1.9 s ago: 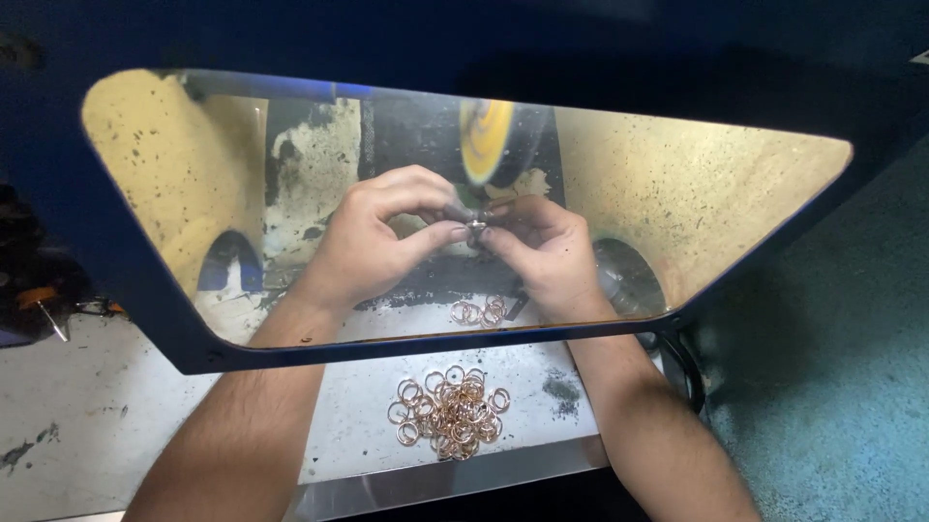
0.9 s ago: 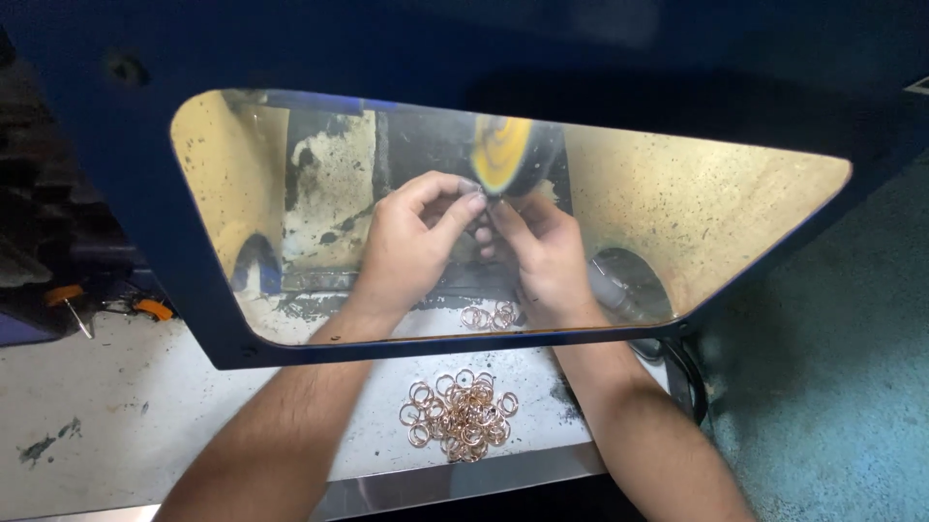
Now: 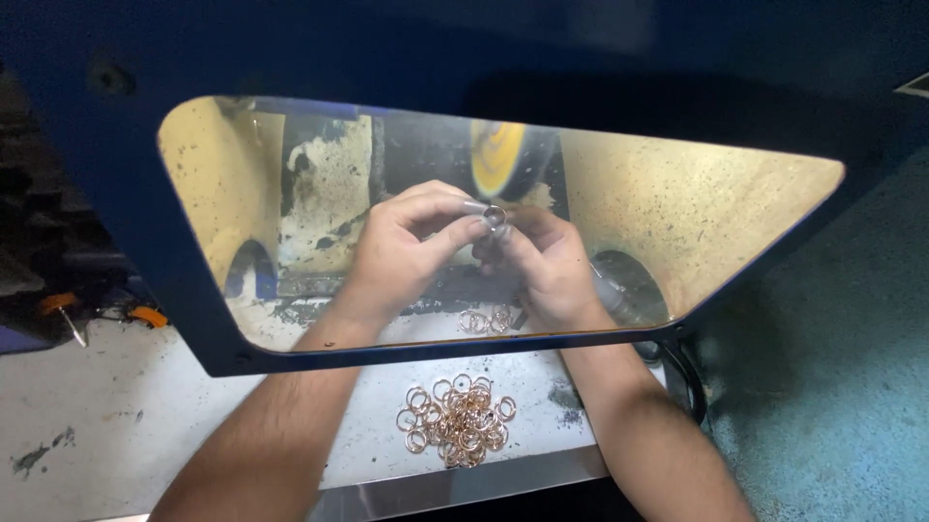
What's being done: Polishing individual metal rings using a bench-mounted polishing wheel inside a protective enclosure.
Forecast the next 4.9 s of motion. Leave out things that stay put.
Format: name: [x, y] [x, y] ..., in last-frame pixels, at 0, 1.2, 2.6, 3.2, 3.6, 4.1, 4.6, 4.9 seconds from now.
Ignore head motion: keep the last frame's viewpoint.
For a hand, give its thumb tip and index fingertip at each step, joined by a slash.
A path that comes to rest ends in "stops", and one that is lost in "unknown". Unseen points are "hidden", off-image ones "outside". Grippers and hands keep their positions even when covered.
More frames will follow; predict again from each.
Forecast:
small metal ring: [493, 218] [483, 226] [491, 205] [482, 200] [482, 198] [487, 232] [473, 227] [469, 221]
green polishing compound bar: [484, 208] [484, 208] [484, 208] [484, 208] [484, 208] [484, 208] [491, 236] [483, 236]
left hand: [487, 217]/[489, 209] [480, 229]/[477, 212] [487, 209]/[489, 204] [480, 199]/[485, 194] [482, 200]/[485, 193] [482, 236]/[483, 223] [472, 235]/[467, 224] [469, 229]/[462, 219]
right hand: [492, 229]/[488, 220] [483, 232]/[494, 223] [476, 213]/[476, 212] [476, 202]/[475, 197] [475, 200]/[473, 200] [494, 231]/[492, 226] [481, 255]/[485, 207] [468, 245]/[479, 214]

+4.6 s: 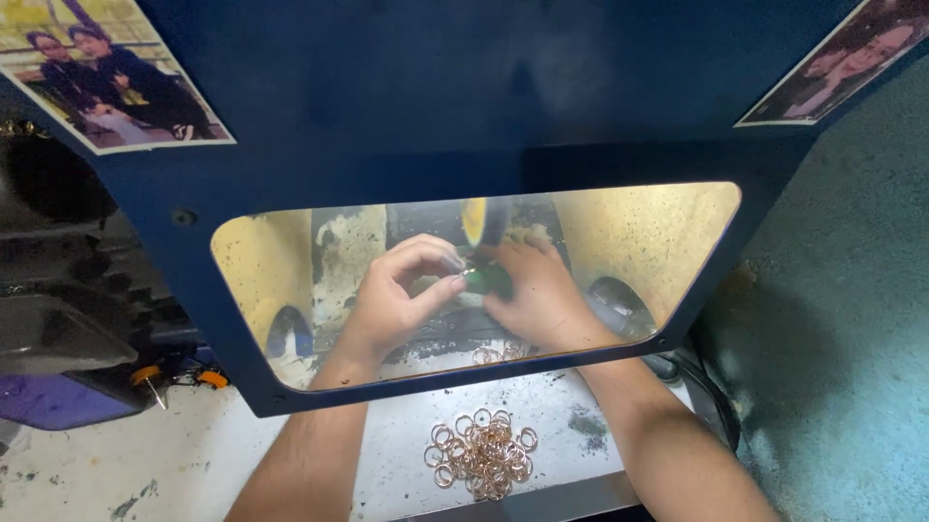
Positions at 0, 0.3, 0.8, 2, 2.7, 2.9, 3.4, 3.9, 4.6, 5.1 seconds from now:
small metal ring: [466, 271] [461, 267] [438, 255] [480, 264] [473, 250] [473, 250] [481, 259] [477, 249] [478, 253] [486, 274]
green polishing compound bar: [489, 277] [482, 279] [490, 268] [472, 254] stops
left hand: [466, 278]/[461, 269] [462, 273]/[456, 266] [434, 250]/[435, 247] [477, 273]/[475, 262] [469, 244]/[472, 242] [468, 243]/[472, 241] [476, 259]/[478, 259] [467, 246]/[471, 245] [471, 252]/[471, 252] [477, 279]/[478, 273]
right hand: [481, 295]/[481, 253] [468, 287]/[477, 260] [462, 268]/[484, 248] [480, 259]/[478, 247] [470, 237]/[469, 239] [470, 240]/[467, 239] [482, 259]/[481, 254] [475, 244]/[470, 249] [477, 254]/[473, 256] [488, 274]/[484, 264]

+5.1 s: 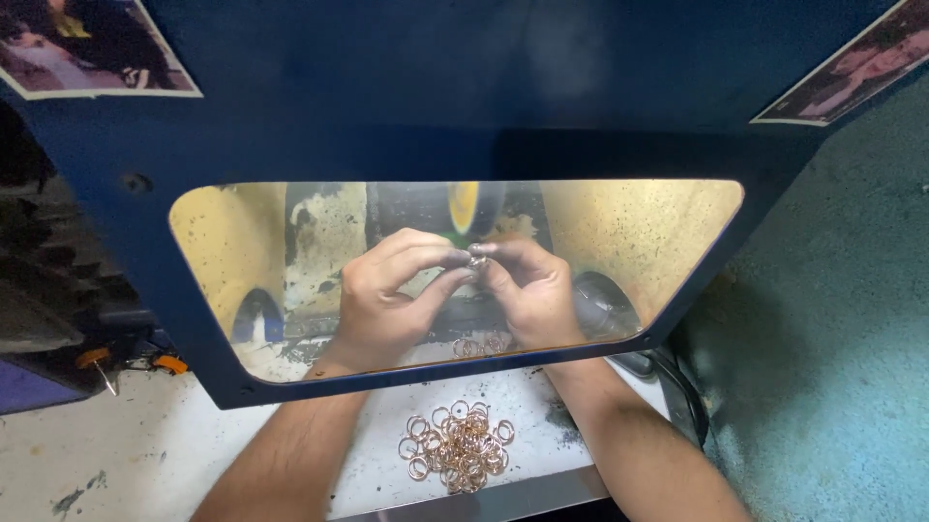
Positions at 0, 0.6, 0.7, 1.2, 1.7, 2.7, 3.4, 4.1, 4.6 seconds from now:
small metal ring: [476, 261] [468, 250] [470, 245] [464, 248] [463, 238] [472, 244] stops
left hand: [468, 266]/[470, 259] [462, 253]/[462, 247] [465, 245]/[463, 243] [465, 258]/[455, 246] [466, 241]/[467, 240] [471, 255]/[465, 237] [470, 254]/[464, 242] [470, 254]/[464, 245] [473, 254]/[464, 251]
right hand: [476, 261]/[473, 251] [474, 245]/[472, 233] [466, 249]/[459, 238] [474, 249]/[470, 238] [463, 238]/[456, 235] [480, 241]/[474, 233] [478, 243]/[474, 237] [478, 244]/[475, 238] [469, 243]/[465, 233]

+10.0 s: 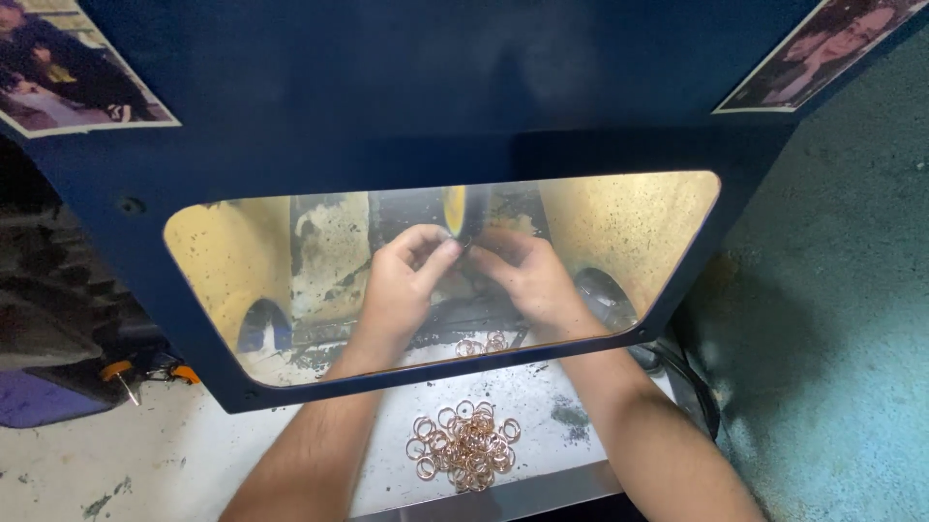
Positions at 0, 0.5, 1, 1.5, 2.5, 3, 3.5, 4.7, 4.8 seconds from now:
small metal ring: [463, 244] [465, 250] [462, 255] [458, 241] [472, 268] [469, 272] [467, 268] [463, 244] [464, 244]
left hand: [458, 243]/[457, 240] [461, 256]/[458, 254] [469, 268]/[461, 261] [456, 241]/[459, 248] [460, 274]/[463, 268] [462, 277]/[464, 271] [458, 272]/[460, 269] [456, 247]/[461, 240] [456, 247]/[461, 242]
right hand: [454, 253]/[456, 244] [467, 247]/[463, 237] [470, 254]/[470, 242] [459, 238]/[454, 241] [480, 266]/[473, 256] [474, 270]/[467, 258] [478, 269]/[474, 258] [460, 243]/[465, 236] [466, 247]/[468, 239]

